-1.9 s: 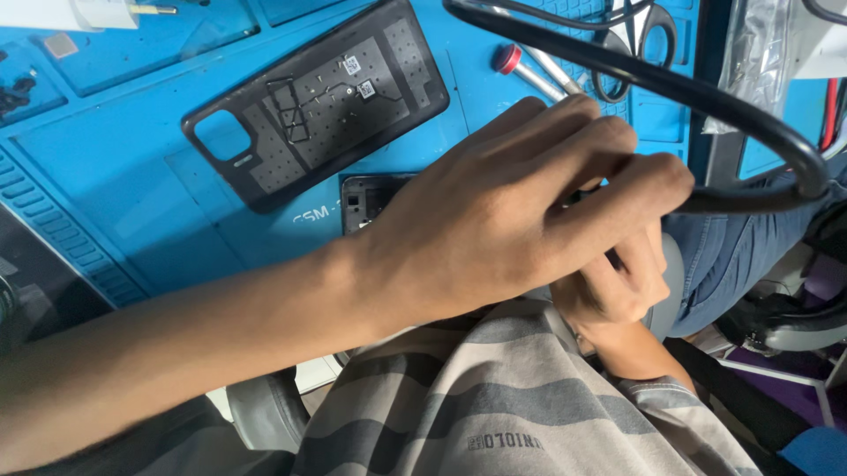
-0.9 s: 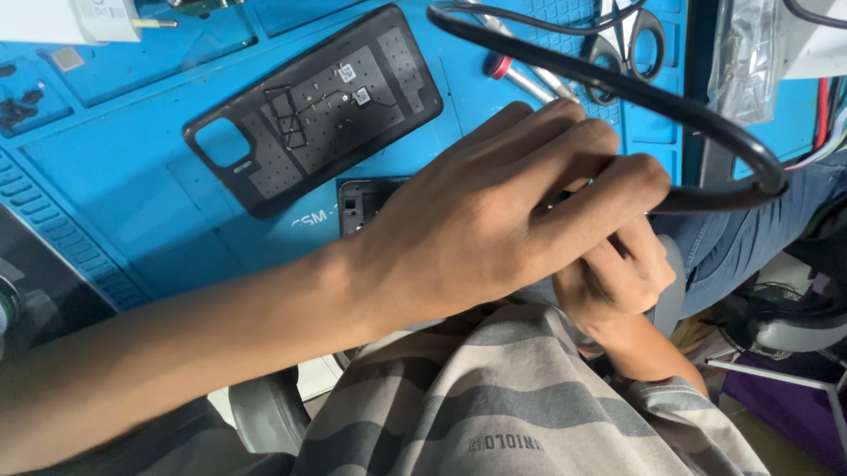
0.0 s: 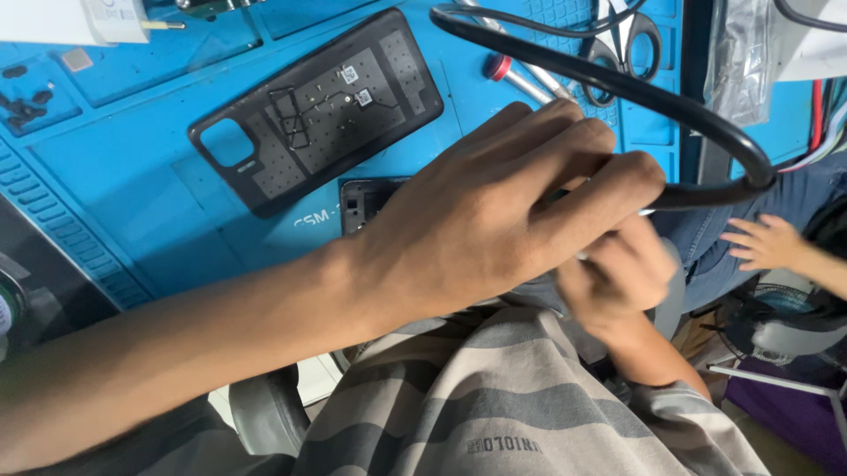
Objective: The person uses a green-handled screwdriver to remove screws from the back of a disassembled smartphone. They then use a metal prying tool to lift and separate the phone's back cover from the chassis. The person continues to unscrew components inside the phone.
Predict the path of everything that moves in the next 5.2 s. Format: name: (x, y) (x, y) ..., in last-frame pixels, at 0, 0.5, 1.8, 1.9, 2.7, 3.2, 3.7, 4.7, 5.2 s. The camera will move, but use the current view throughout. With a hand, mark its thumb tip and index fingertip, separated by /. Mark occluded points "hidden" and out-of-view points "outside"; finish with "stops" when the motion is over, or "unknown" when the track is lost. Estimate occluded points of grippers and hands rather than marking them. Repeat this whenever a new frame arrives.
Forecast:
green-handled corded soldering iron: (562, 196) (593, 200) (641, 244) (637, 242) (629, 221) (616, 222) (624, 222) (600, 205) (592, 200)
opened black smartphone: (439, 214) (439, 214) (439, 214) (439, 214) (447, 216) (437, 213) (440, 222) (427, 191) (419, 191)
left hand: (585, 210)/(630, 179) (599, 216)/(647, 192) (564, 232)/(592, 240) (527, 226)/(537, 192) (506, 223)/(530, 198) (488, 219)/(531, 172) (520, 216)/(507, 215) (517, 213)/(505, 215) (518, 216)/(514, 211)
right hand: (564, 221)/(574, 220) (609, 163)/(614, 146) (621, 248)/(652, 221) (617, 245)/(653, 219) (628, 227)/(672, 200) (603, 227)/(661, 200) (608, 227)/(643, 197) (568, 213)/(617, 181) (570, 218)/(604, 186)

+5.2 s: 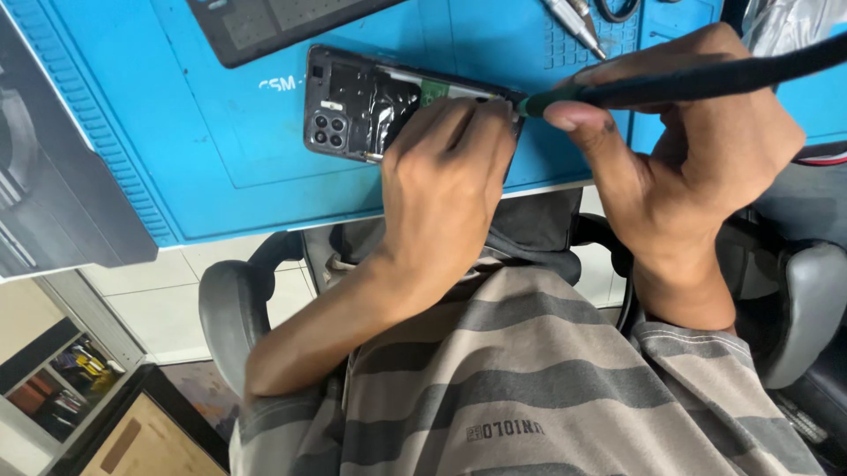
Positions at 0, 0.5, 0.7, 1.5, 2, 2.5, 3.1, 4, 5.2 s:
green-handled corded soldering iron: (582, 99) (590, 111) (593, 111) (605, 115) (605, 111) (601, 117) (607, 121) (596, 120) (599, 126)
left hand: (504, 132)/(498, 122) (503, 122)/(502, 111) (503, 117)/(492, 120) (502, 111)/(483, 115) (507, 132)/(498, 119) (508, 123)/(496, 121) (503, 117)/(481, 106) (500, 105)/(482, 106) (510, 130)/(500, 126)
right hand: (555, 119)/(598, 83) (553, 123)/(620, 82) (568, 122)/(613, 68) (571, 122)/(624, 86) (574, 120)/(627, 91) (565, 124)/(626, 85) (574, 126)/(630, 90) (566, 135)/(627, 90) (568, 137)/(629, 93)

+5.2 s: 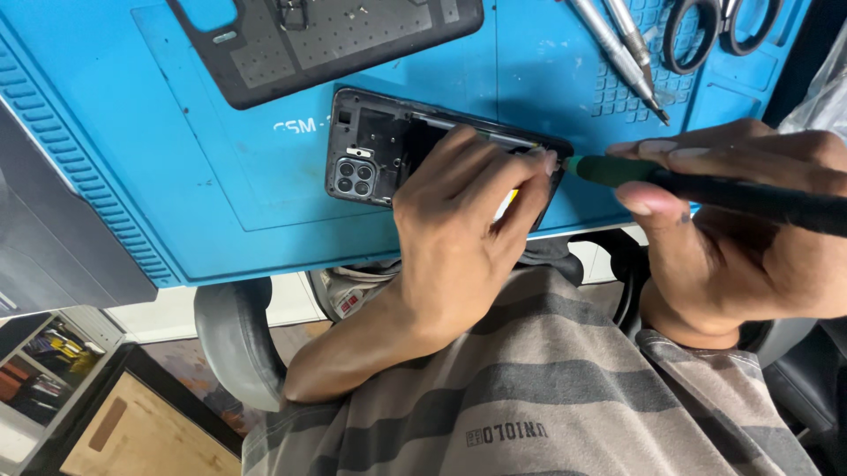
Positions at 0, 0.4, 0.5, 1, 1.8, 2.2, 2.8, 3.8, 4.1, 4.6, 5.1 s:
green-handled corded soldering iron: (655, 177) (659, 185) (662, 186) (665, 191) (671, 193) (664, 190) (666, 194) (647, 195) (693, 205) (765, 217) (730, 183)
opened black smartphone: (447, 159) (449, 161) (449, 160) (450, 164) (453, 167) (450, 164) (453, 168) (456, 175) stops
left hand: (548, 168)/(539, 166) (540, 166)/(533, 163) (556, 178)/(548, 167) (539, 165)/(532, 165) (544, 165)/(533, 157) (549, 169)/(539, 166) (548, 167)/(539, 148) (614, 223)/(656, 152) (768, 281)/(813, 217) (840, 239)/outside (805, 192)/(779, 158)
right hand: (616, 184)/(695, 146) (622, 197)/(698, 158) (623, 196)/(697, 158) (626, 207)/(684, 164) (624, 213)/(670, 172) (626, 206)/(689, 165) (631, 217)/(686, 169) (586, 210)/(658, 148) (646, 198)/(695, 163) outside outside

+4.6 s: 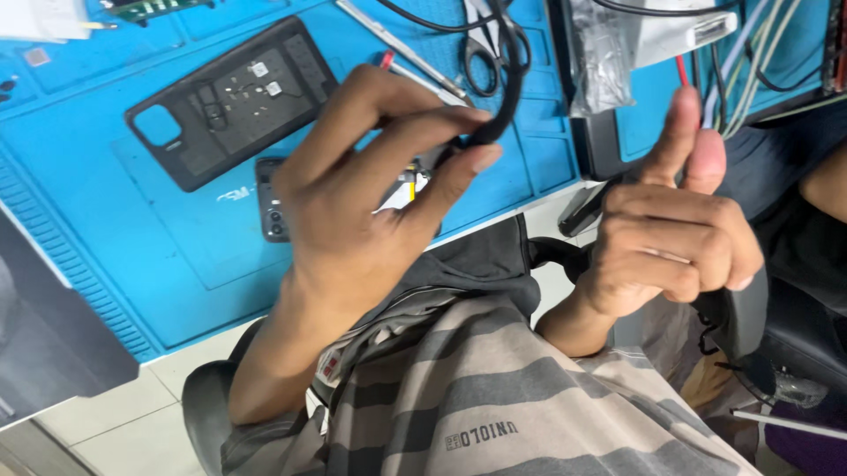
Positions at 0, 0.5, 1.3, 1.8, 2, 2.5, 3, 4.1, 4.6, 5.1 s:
green-handled corded soldering iron: (450, 143) (438, 134) (422, 145) (432, 140) (424, 136) (434, 150) (634, 119) (552, 185) (531, 188) (494, 152)
opened black smartphone: (347, 196) (347, 196) (347, 196) (347, 196) (347, 196) (347, 196) (347, 196) (368, 202) (366, 205) (360, 196)
left hand: (497, 146)/(467, 119) (481, 131)/(445, 115) (468, 145)/(438, 106) (469, 153)/(435, 105) (463, 153)/(429, 100) (465, 145)/(428, 98) (252, 225)/(239, 208) (375, 216)/(396, 174) (412, 214)/(400, 172) (399, 171)/(403, 151)
right hand: (710, 141)/(670, 115) (716, 152)/(715, 121) (483, 71)/(483, 63) (461, 107)/(445, 81) (451, 95)/(438, 73) (460, 166)/(479, 102) (631, 122)/(641, 84) (521, 186)/(558, 169) (492, 185)/(536, 169) (470, 162)/(488, 131)

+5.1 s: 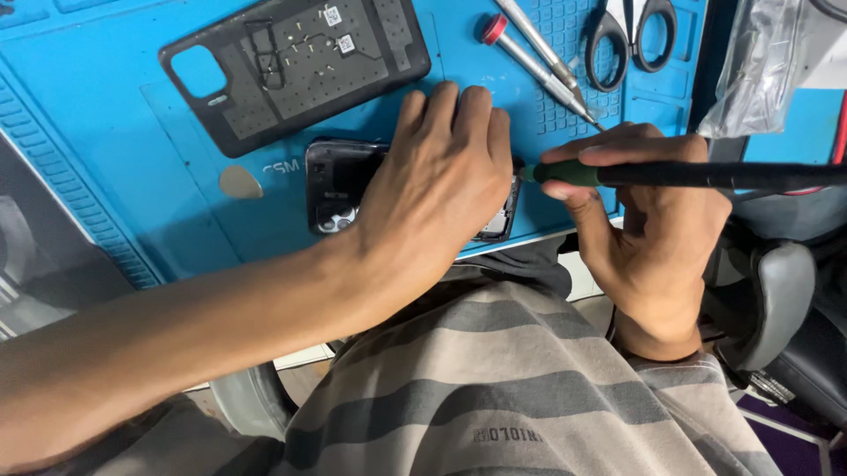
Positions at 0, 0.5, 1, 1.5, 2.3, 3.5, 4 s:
left hand: (458, 160)/(469, 138) (469, 161)/(472, 143) (476, 159)/(475, 148) (478, 156)/(477, 143) (478, 153)/(479, 141) (487, 167)/(488, 142) (490, 159)/(487, 146)
right hand: (559, 176)/(601, 148) (555, 170)/(597, 144) (552, 172)/(592, 145) (546, 171)/(595, 146) (545, 170)/(592, 147) (537, 175)/(591, 152) (535, 177)/(590, 153)

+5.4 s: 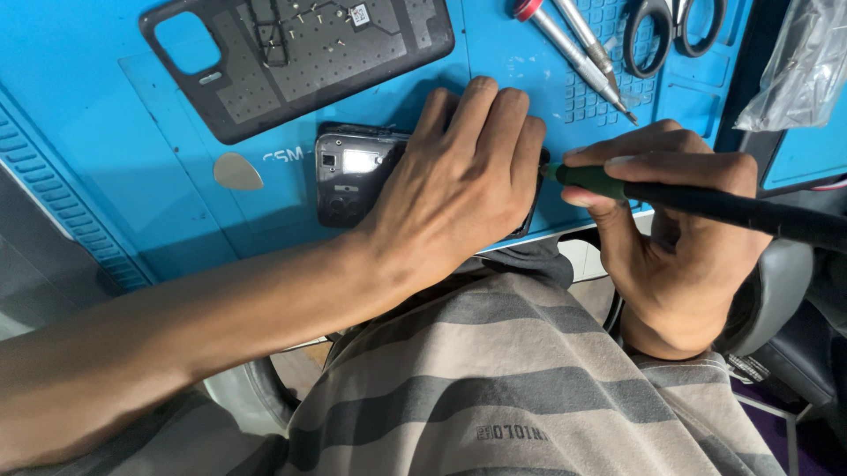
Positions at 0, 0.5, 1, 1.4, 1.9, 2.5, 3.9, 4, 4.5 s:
green-handled corded soldering iron: (625, 185) (624, 186) (625, 182) (626, 181) (625, 179) (699, 164) (631, 159) (630, 156) (615, 156)
left hand: (510, 152)/(505, 138) (512, 153)/(507, 139) (514, 148)/(507, 137) (517, 148)/(505, 142) (502, 163)/(505, 134) (505, 198)/(506, 144) (520, 242)/(491, 206) (532, 273)/(500, 229) (523, 252)/(514, 234)
right hand: (563, 175)/(628, 155) (565, 175)/(628, 156) (568, 174)/(629, 153) (566, 172)/(630, 151) (568, 175)/(626, 153) (649, 178)/(812, 110) (594, 169)/(649, 125) (589, 168)/(647, 119) (567, 167)/(625, 123)

